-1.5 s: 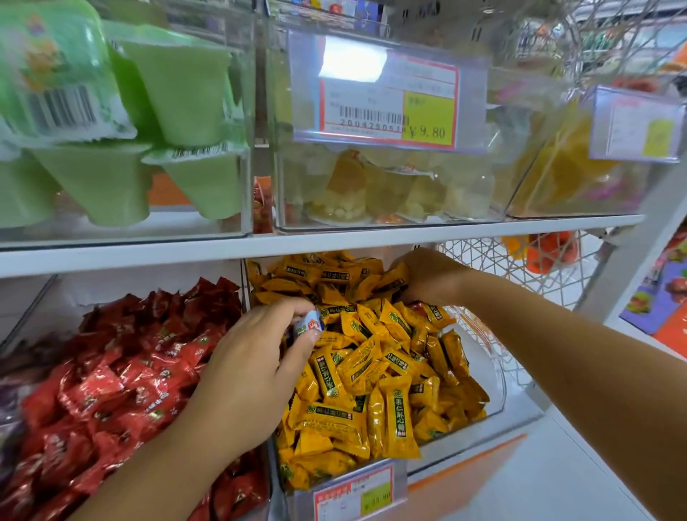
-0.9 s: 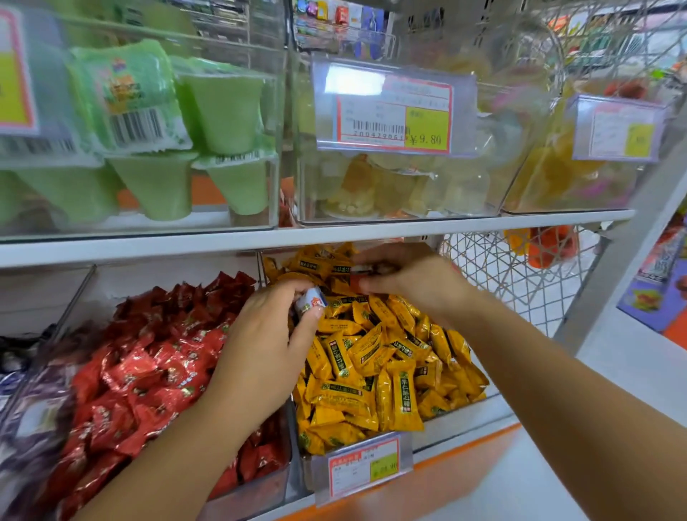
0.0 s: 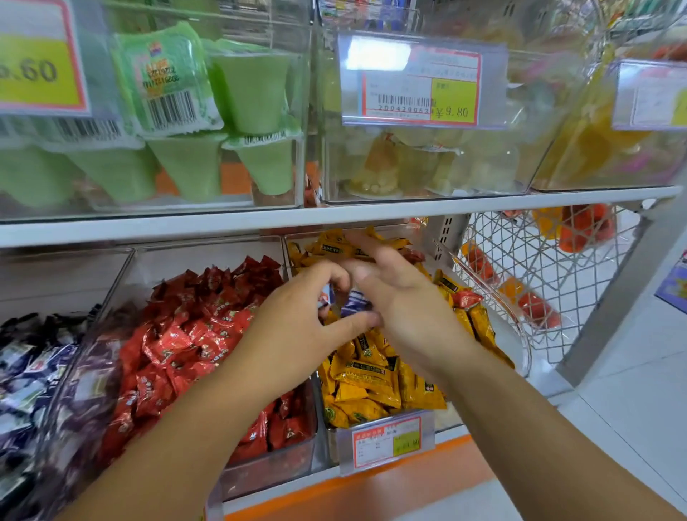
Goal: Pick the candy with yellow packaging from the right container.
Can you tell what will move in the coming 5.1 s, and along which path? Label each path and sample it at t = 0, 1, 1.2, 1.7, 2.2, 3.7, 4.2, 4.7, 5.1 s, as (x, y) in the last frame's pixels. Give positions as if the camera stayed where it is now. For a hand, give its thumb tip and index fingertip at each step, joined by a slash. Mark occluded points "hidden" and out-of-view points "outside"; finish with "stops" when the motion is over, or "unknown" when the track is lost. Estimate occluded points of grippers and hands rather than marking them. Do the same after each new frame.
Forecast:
purple and white wrapped candies: (341, 300) (301, 287) (309, 285) (310, 287) (309, 287) (260, 300) (254, 305) (128, 284) (229, 286)
red wrapped candy: hidden (365, 289) (360, 290) (513, 290) (478, 264) (439, 263) (421, 258) hidden hidden
red wrapped candy: (465, 299) (465, 299) (465, 299) (465, 299) (461, 257) hidden hidden hidden hidden
left hand: (379, 314)/(352, 295) (338, 294)/(310, 290) (340, 293)/(328, 297) (339, 288)/(330, 297) (328, 284)/(339, 287) (283, 300)/(291, 297) (275, 309)/(284, 301) (158, 286)/(163, 293) (255, 281)/(250, 299)
right hand: (358, 270)/(344, 235) (337, 293)/(336, 278) (331, 294)/(336, 269) (475, 298)/(467, 273) (454, 256)/(454, 251) (423, 261)/(411, 246) (399, 257)/(391, 250) (229, 300)/(226, 246) (339, 318)/(340, 290)

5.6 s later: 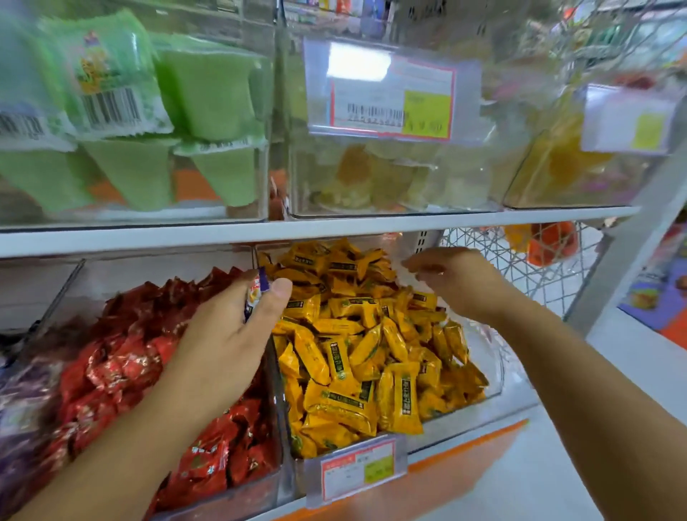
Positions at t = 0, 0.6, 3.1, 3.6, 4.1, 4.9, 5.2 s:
purple and white wrapped candies: (255, 292) (281, 289) (294, 309) (296, 308) (293, 306) (272, 315) (267, 305)
purple and white wrapped candy: hidden hidden hidden (409, 286) (400, 290) (380, 298) (399, 285)
red wrapped candy: hidden hidden hidden hidden hidden (342, 287) (356, 293)
left hand: (284, 276)/(263, 318) (303, 276)/(294, 323) (321, 312)/(303, 325) (323, 312)/(305, 325) (317, 309)/(302, 329) (297, 316)/(281, 338) (290, 308)/(284, 314)
right hand: (422, 267)/(401, 263) (391, 294)/(376, 281) unknown

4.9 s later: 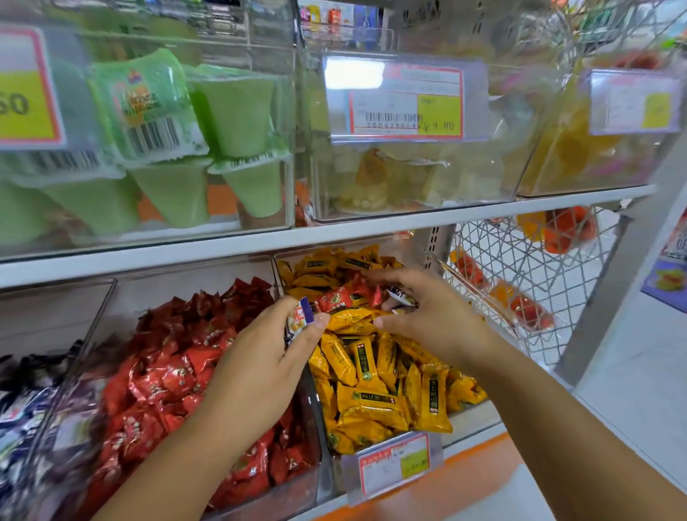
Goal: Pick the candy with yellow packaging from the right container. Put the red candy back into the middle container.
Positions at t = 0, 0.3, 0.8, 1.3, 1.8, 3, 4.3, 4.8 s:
purple and white wrapped candies: (299, 319) (294, 310) (273, 313) outside hidden hidden hidden hidden
purple and white wrapped candy: (400, 297) (418, 282) (385, 287) (100, 314) hidden hidden hidden hidden
red wrapped candy: (335, 301) (335, 301) (335, 301) (335, 301) hidden (306, 291) (160, 323) hidden
red wrapped candy: (363, 288) (377, 293) hidden hidden hidden (358, 275) (284, 300) hidden
left hand: (324, 318)/(310, 341) (317, 311)/(310, 317) (294, 315)/(291, 327) outside (59, 356)/(65, 303) (308, 295)/(314, 272) (177, 326)/(181, 301) (268, 330)/(272, 298)
right hand: (374, 319)/(366, 270) (394, 297)/(384, 252) (371, 288)/(344, 267) (85, 330)/(33, 304) (205, 294)/(156, 298) (363, 273)/(345, 257) (269, 310)/(243, 286) (384, 281)/(365, 273)

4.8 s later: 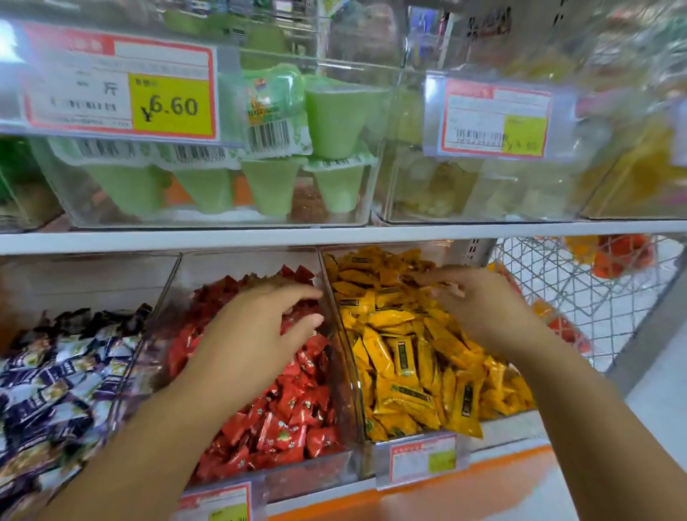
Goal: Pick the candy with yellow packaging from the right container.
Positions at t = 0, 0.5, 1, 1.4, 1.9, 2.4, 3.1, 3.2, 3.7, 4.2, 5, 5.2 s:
red wrapped candy: hidden hidden hidden hidden (426, 305) (426, 305) (416, 302) (422, 304) (415, 281) hidden hidden hidden
left hand: (323, 316)/(328, 287) (417, 336)/(408, 276) (421, 337)/(415, 283) (414, 336)/(413, 281) (425, 334)/(405, 276) (415, 331)/(409, 277) (398, 343)/(382, 279) (396, 358)/(376, 287) (365, 401)/(368, 318) (362, 397)/(365, 316) (395, 353)/(384, 306) (406, 340)/(396, 298)
right hand: (432, 284)/(413, 274) (473, 284)/(454, 277) (452, 275)/(446, 281) (460, 263)/(449, 262) (473, 283)/(463, 287) (478, 315)/(474, 307) (418, 319)/(396, 284) (412, 315)/(397, 296) (419, 278)/(410, 267) (381, 271)/(358, 259) (500, 312)/(487, 306) (497, 299)/(488, 297)

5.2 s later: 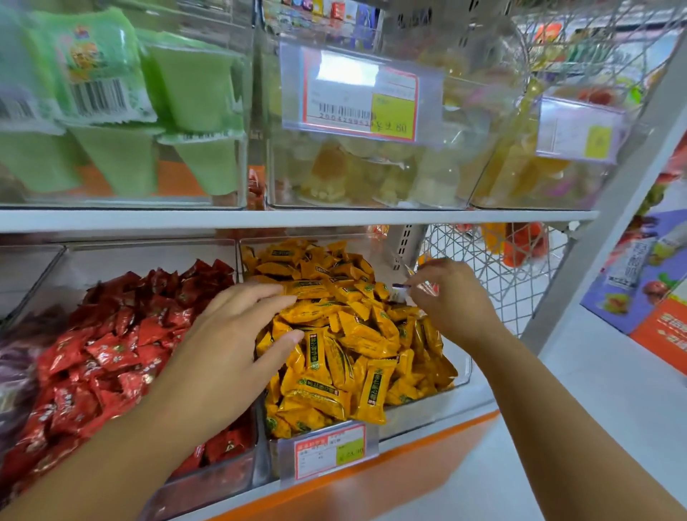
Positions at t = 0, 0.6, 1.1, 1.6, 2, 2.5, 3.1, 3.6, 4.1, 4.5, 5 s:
purple and white wrapped candy: (399, 292) (227, 272) (221, 294) (216, 314) (217, 316) (215, 315) (215, 315) (217, 303) hidden hidden hidden
purple and white wrapped candy: hidden hidden hidden hidden hidden hidden hidden (284, 274) (258, 286) (174, 289) (177, 291)
left hand: (302, 332)/(302, 289) (236, 274)/(252, 271) (263, 307)/(260, 266) (259, 311)/(248, 270) (259, 312)/(250, 273) (259, 310)/(251, 271) (259, 312)/(252, 271) (261, 306)/(255, 267) (277, 292)/(283, 284) (199, 280)/(194, 284) (206, 277)/(193, 284)
right hand: (410, 288)/(403, 287) (289, 326)/(283, 287) (325, 296)/(321, 274) (287, 300)/(281, 275) (279, 250)/(278, 261) (302, 262)/(288, 266) (284, 277)/(272, 282) (291, 264)/(290, 259) (271, 277)/(266, 275) (259, 258)/(248, 263) (270, 258)/(263, 258)

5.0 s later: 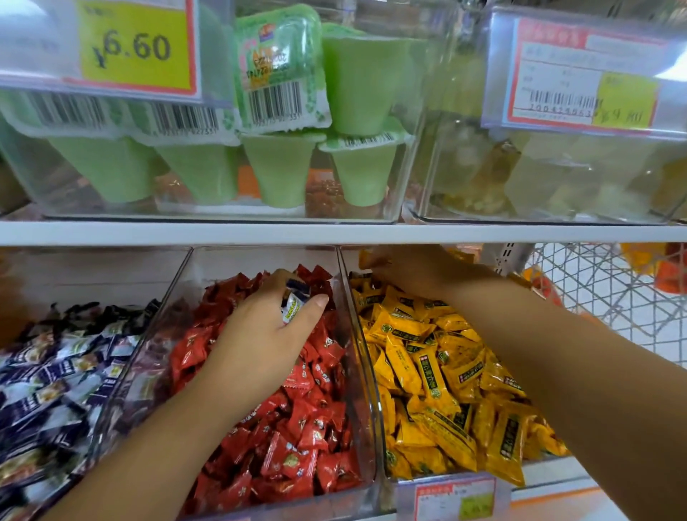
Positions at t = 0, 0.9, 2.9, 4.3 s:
purple and white wrapped candy: (294, 301) (289, 303) (304, 327) (293, 324)
left hand: (322, 289)/(307, 294) (319, 290)/(303, 298) (335, 323)/(317, 335) (324, 318)/(307, 331)
right hand: (371, 267)/(362, 266) (358, 298)/(343, 296) (367, 273)/(360, 262) (348, 286)/(345, 269)

